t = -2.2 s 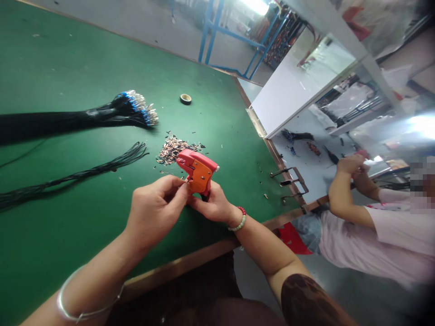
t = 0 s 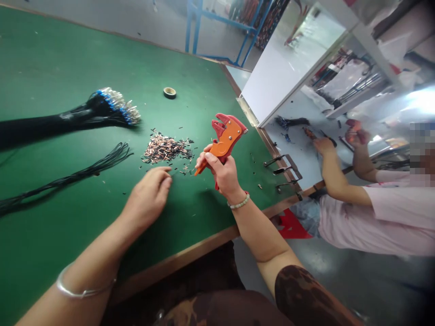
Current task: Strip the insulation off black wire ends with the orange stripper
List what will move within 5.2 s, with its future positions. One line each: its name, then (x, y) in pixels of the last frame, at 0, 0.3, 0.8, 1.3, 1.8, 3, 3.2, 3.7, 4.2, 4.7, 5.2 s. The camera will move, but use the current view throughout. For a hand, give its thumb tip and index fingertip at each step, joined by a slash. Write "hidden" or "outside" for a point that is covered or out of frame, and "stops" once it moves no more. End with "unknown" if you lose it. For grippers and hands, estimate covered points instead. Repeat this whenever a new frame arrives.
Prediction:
orange and red wire stripper: (224, 142) (217, 144) (188, 169) (185, 171) (187, 173) (189, 168) (188, 168) (189, 168) (205, 154) (205, 155) (223, 145)
short black wire piece: (170, 171) (152, 164) (150, 160) (157, 165) (159, 168) (151, 162) (152, 163) (154, 162) (159, 165) (177, 178) (159, 167)
left hand: (176, 180)/(176, 184) (153, 167)/(152, 167) (144, 166)/(149, 165) (149, 171)/(156, 167) (151, 174)/(156, 171) (151, 171)/(147, 156) (150, 170)/(150, 162) (148, 169)/(153, 164) (153, 172)/(156, 171) (170, 181)/(175, 179) (157, 174)/(159, 173)
right hand: (207, 153)/(207, 152) (205, 159)/(199, 159) (196, 168)/(173, 182) (189, 184)/(174, 188) (183, 190)/(178, 194) (176, 185)/(186, 192) (173, 186)/(185, 192) (172, 186)/(186, 190) (183, 173)/(186, 172) (183, 172)/(189, 167) (199, 156)/(203, 156)

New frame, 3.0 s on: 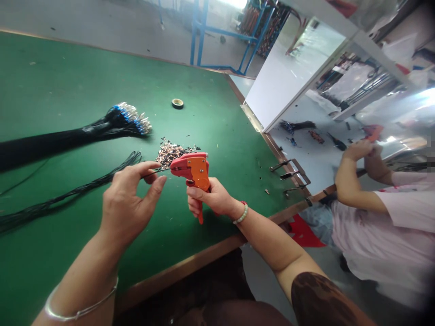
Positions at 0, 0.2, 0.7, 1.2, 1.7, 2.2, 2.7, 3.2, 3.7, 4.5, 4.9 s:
orange and red wire stripper: (196, 175) (196, 174) (197, 174) (211, 161) (212, 162) (229, 152) (211, 159) (194, 174) (195, 175) stops
short black wire piece: (162, 169) (162, 170) (165, 169) (169, 172) (185, 184) (169, 174) (176, 177) (179, 185) (182, 182) (186, 185) (186, 186)
left hand: (161, 178)/(158, 164) (161, 177)/(161, 170) (159, 176)/(164, 172) (163, 179)/(166, 178) (179, 187)/(184, 185) (167, 181)/(168, 180) (170, 182)/(171, 183) (174, 186)/(174, 186) (180, 192)/(180, 183) (183, 194)/(186, 190) (184, 192)/(184, 194)
right hand: (185, 191)/(193, 198) (183, 192)/(193, 198) (181, 192)/(194, 196) (191, 179)/(194, 178) (192, 179)/(197, 173) (206, 163)/(210, 163) (195, 176)/(197, 170) (181, 201)/(180, 188) (177, 203)/(185, 194) (181, 200)/(189, 202) (179, 193)/(181, 188)

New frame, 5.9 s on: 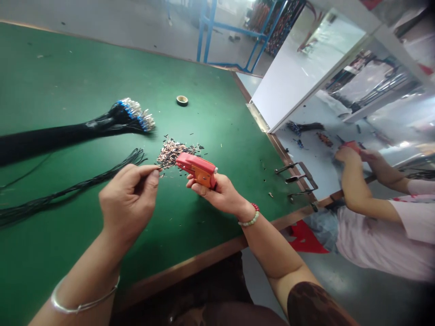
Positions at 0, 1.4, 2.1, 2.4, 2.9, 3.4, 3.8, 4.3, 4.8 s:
orange and red wire stripper: (200, 172) (196, 182) (201, 175) (199, 177) (199, 179) (205, 170) (206, 169) (209, 164) (202, 171)
short black wire piece: (161, 168) (169, 178) (166, 167) (166, 171) (169, 175) (162, 169) (161, 169) (158, 168) (164, 170)
left hand: (157, 172)/(160, 172) (165, 182)/(167, 182) (149, 170)/(151, 158) (162, 175)/(162, 172) (165, 179)/(167, 178) (158, 174)/(161, 173) (157, 174)/(160, 172) (151, 172)/(155, 171) (154, 175)/(158, 173)
right hand: (192, 188)/(189, 183) (183, 202)/(184, 201) (179, 196)/(191, 195) (177, 199)/(193, 194) (177, 197)/(191, 194) (191, 190)/(192, 185) (191, 192)/(193, 184) (198, 178)/(196, 175) (192, 189)/(188, 189)

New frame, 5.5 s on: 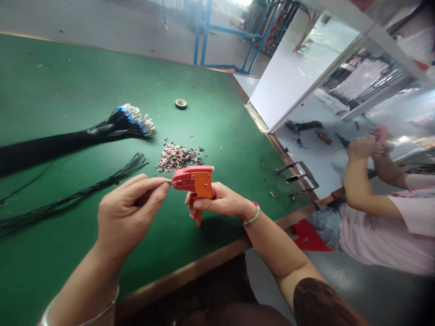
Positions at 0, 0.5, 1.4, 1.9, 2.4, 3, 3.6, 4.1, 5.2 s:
orange and red wire stripper: (200, 184) (201, 185) (207, 177) (202, 180) (212, 170) (211, 170) (220, 163) (208, 164) (195, 175)
short black wire piece: (171, 183) (173, 185) (166, 171) (168, 181) (172, 176) (191, 190) (191, 185) (160, 168) (165, 169)
left hand: (166, 187)/(170, 186) (168, 191)/(173, 190) (150, 179)/(145, 159) (170, 184)/(170, 176) (165, 183)/(168, 184) (185, 194)/(188, 193) (184, 192)/(187, 190) (162, 178)/(162, 172) (159, 178)/(164, 179)
right hand: (192, 206)/(188, 204) (195, 207)/(193, 209) (189, 201)/(197, 196) (179, 202)/(197, 199) (196, 190)/(196, 183) (194, 187)/(196, 178) (202, 178)/(203, 171) (200, 177)/(203, 168) (198, 195)/(184, 198)

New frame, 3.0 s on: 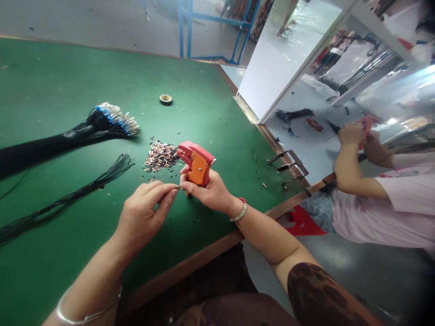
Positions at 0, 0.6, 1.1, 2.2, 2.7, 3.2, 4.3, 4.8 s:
orange and red wire stripper: (198, 166) (206, 158) (195, 159) (181, 172) (180, 177) (178, 180) (180, 175) (180, 174)
short black wire piece: (179, 187) (178, 182) (143, 168) (148, 168) (153, 172) (150, 176) (147, 172) (150, 172)
left hand: (173, 192)/(176, 191) (170, 190)/(175, 188) (146, 178)/(146, 171) (142, 177)/(149, 178) (145, 181)/(153, 175) (144, 183)/(150, 178) (141, 181)/(149, 176) (141, 181)/(150, 179)
right hand: (180, 185)/(184, 175) (188, 175)/(190, 168) (187, 174)/(192, 164) (185, 192)/(172, 196) (181, 202)/(175, 202) (180, 206)/(175, 205) (176, 198)/(187, 204) (174, 204)/(179, 203)

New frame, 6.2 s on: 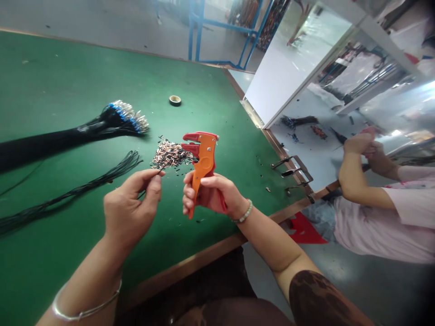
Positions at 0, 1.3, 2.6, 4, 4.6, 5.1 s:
orange and red wire stripper: (204, 161) (202, 161) (188, 178) (189, 174) (187, 175) (190, 169)
short black wire piece: (162, 169) (160, 174) (155, 169) (177, 184) stops
left hand: (158, 179)/(163, 174) (157, 181)/(162, 177) (150, 176)/(153, 173) (175, 192)/(177, 199) stops
right hand: (198, 181)/(186, 180) (198, 191)/(184, 174) (192, 210)/(175, 198) (180, 207)/(179, 204) (175, 204)/(186, 204) (176, 195)/(191, 197)

